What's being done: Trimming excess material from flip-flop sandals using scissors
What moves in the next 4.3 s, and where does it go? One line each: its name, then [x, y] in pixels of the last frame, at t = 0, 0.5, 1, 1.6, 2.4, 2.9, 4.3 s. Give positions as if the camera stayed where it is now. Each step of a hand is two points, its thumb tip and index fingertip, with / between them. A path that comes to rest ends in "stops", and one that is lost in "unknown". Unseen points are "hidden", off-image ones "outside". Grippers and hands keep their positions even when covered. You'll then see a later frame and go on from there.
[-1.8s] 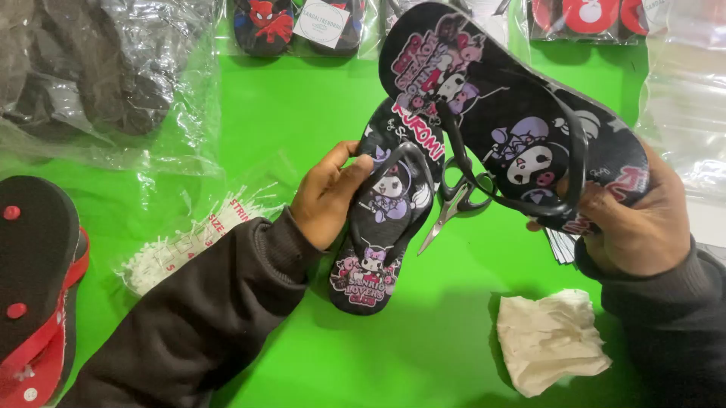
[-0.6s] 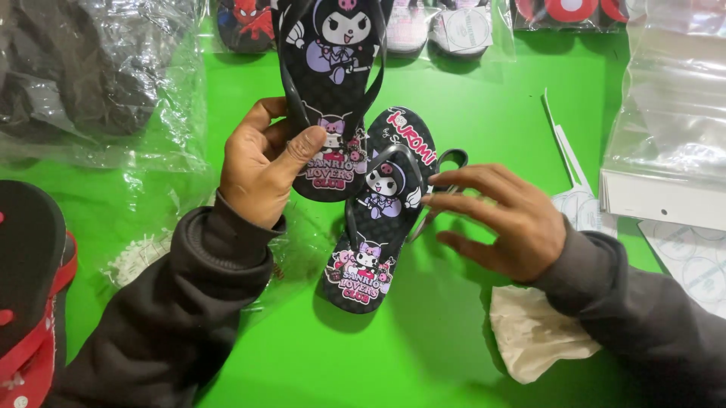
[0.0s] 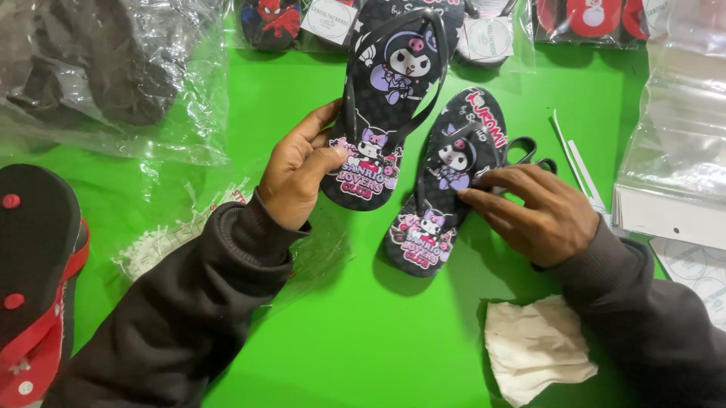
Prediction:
black Kuromi flip-flop: [391, 85] [404, 79] [413, 106] [405, 95] [381, 107] [401, 154] [356, 171]
black Kuromi flip-flop: [448, 181] [466, 151] stops
black-handled scissors: [522, 161] [522, 161] [515, 163] [538, 175] [563, 193] [522, 250] [510, 215]
left hand: [345, 150]/[353, 101] [363, 166]/[360, 104] [368, 170]/[363, 106] [369, 170]/[364, 122] [380, 184]/[358, 142] [432, 240]/[444, 213] [333, 163]/[306, 118]
right hand: [478, 204]/[461, 189] [560, 196]/[534, 166] [582, 176]/[532, 150] [571, 174]/[545, 156] [577, 227]/[561, 206] [484, 284]/[495, 231] [487, 248]/[503, 219]

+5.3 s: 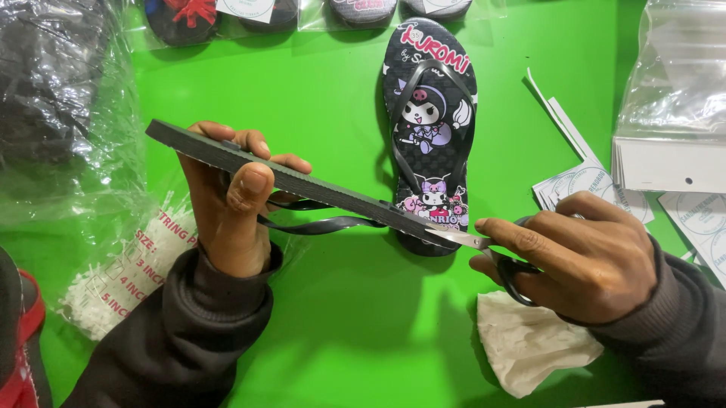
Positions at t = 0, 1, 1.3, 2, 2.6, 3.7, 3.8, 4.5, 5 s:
black Kuromi flip-flop: [309, 187] [312, 191] [314, 194] [321, 199] [320, 202] [330, 209] [329, 207] [383, 176] [423, 165]
black-handled scissors: [490, 246] [490, 250] [490, 252] [490, 255] [486, 259] [487, 257] [489, 252] [543, 219] [614, 148]
left hand: [259, 173]/[229, 140] [266, 186]/[232, 143] [273, 199]/[234, 146] [284, 212]/[243, 152] [284, 218]/[242, 153] [296, 234]/[248, 161] [293, 224]/[252, 158] [283, 177]/[272, 144] [315, 183]/[298, 158]
right hand: [477, 261]/[486, 226] [477, 266]/[487, 237] [473, 273]/[489, 233] [474, 276]/[491, 239] [476, 274]/[488, 242] [477, 268]/[496, 241] [472, 267]/[494, 242] [502, 230]/[512, 205] [562, 169]/[566, 143]

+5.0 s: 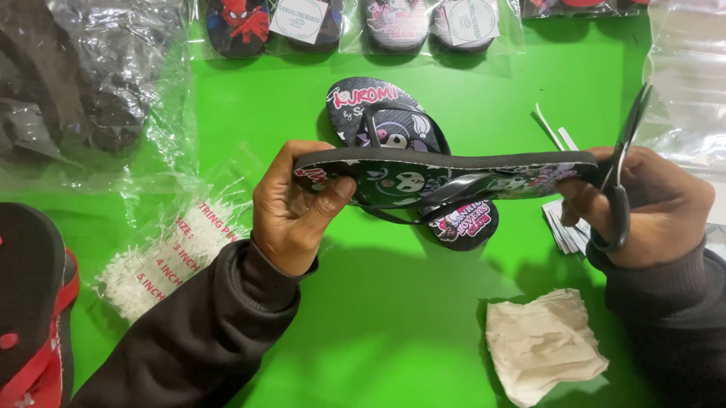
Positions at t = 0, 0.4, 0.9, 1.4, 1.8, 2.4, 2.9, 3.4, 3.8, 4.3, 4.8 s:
black Kuromi flip-flop: [445, 176] [425, 190] [418, 186] [453, 186] [460, 212] [464, 296] [409, 309] [352, 265] [360, 231] stops
black-handled scissors: [618, 172] [598, 191] [604, 192] [636, 197] [592, 241] [619, 274] [519, 287] [497, 284] stops
left hand: [348, 184]/[334, 161] [323, 170]/[312, 149] [309, 157]/[300, 142] [338, 182]/[333, 164] [383, 255]/[378, 192] [464, 343]/[462, 265] [435, 313]/[429, 274] [402, 280]/[423, 271] [420, 252]/[429, 252] [428, 252]/[430, 248] [427, 255]/[431, 248]
right hand: [571, 189]/[575, 166] [554, 209]/[565, 187] [561, 211]/[555, 182] [583, 225]/[569, 184] [551, 261]/[537, 226] [568, 306]/[567, 278] [492, 317]/[483, 277] [475, 302]/[476, 260] [470, 287]/[481, 250] [465, 286]/[482, 251] [467, 287]/[488, 256]

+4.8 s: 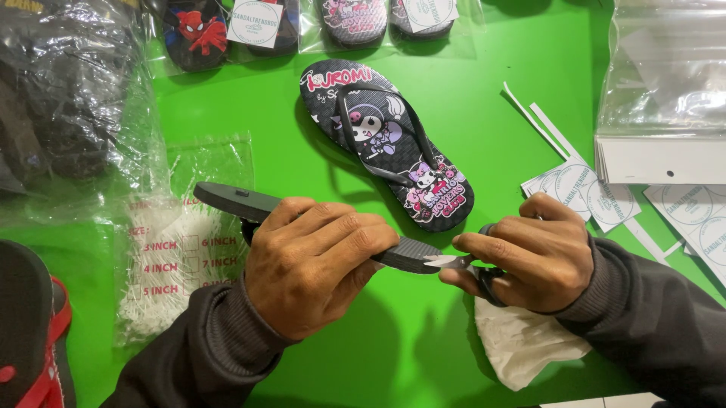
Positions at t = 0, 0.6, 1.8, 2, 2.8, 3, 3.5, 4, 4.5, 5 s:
black Kuromi flip-flop: [321, 229] [322, 229] [313, 224] [311, 224] [309, 224] [304, 225] [301, 227] stops
left hand: [388, 247]/[395, 240] [390, 244]/[395, 243] [386, 242]/[391, 241] [385, 241]/[389, 242] [383, 239]/[388, 244] [377, 235]/[383, 244] [378, 238]/[383, 247] [381, 239]/[381, 248] [378, 238]/[382, 242] [374, 238]/[383, 240]
right hand: [443, 274]/[460, 241] [440, 282]/[460, 242] [448, 274]/[469, 245] [444, 286]/[463, 244] [448, 279]/[471, 250] [452, 277]/[472, 250] [454, 295]/[468, 253] [448, 293]/[468, 258] [450, 287]/[470, 256] [448, 287]/[465, 256]

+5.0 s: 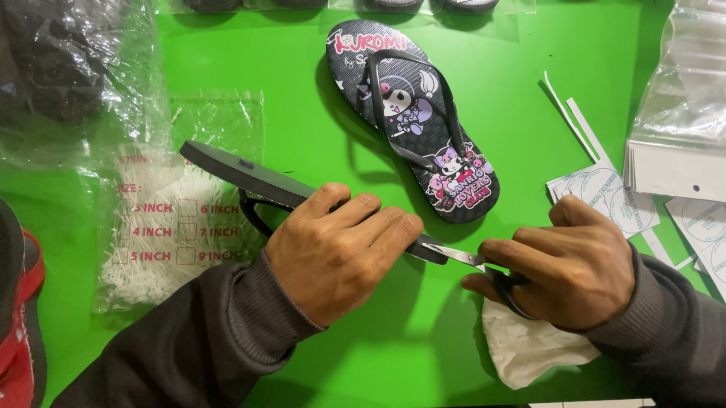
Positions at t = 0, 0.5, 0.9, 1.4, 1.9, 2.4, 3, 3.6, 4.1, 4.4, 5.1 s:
black Kuromi flip-flop: [315, 204] [324, 203] [355, 190] [355, 188] stops
black-handled scissors: [481, 263] [479, 260] [520, 239] [513, 225] [512, 230] [512, 231] [514, 228] [510, 219] [501, 219] [500, 213] [487, 215]
left hand: [402, 225]/[409, 227] [412, 230]/[419, 224] [383, 218]/[359, 164] [393, 196]/[363, 165] [392, 196]/[361, 163] [392, 198]/[361, 164] [393, 199]/[360, 168] [382, 200]/[362, 170] stops
right hand: [466, 282]/[487, 253] [446, 272]/[461, 241] [485, 240]/[487, 213] [492, 239]/[521, 204] [498, 236]/[526, 206] [492, 248]/[524, 209] [497, 245]/[532, 209] [499, 246]/[533, 205] [497, 230]/[530, 204] [497, 234]/[530, 205] [479, 223]/[515, 208]

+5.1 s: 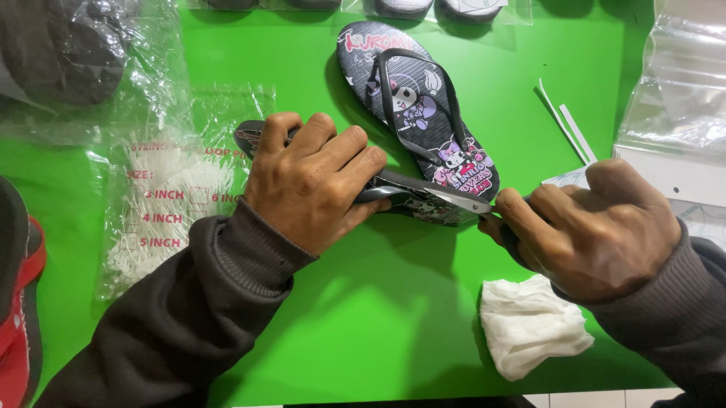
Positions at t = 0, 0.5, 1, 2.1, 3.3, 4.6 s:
black Kuromi flip-flop: [363, 178] [364, 177] [364, 175] [463, 194] [350, 168] [349, 169]
black-handled scissors: [490, 209] [485, 206] [490, 206] [598, 205] [503, 231] [497, 236]
left hand: [389, 195]/[372, 160] [387, 196]/[372, 162] [386, 195]/[376, 149] [420, 270]/[433, 171] [397, 223]/[353, 142] [400, 221]/[363, 144]
right hand: [483, 216]/[516, 202] [490, 213]/[500, 186] [484, 218]/[511, 199] [576, 211]/[576, 205] [481, 240]/[511, 207] [485, 240]/[504, 218]

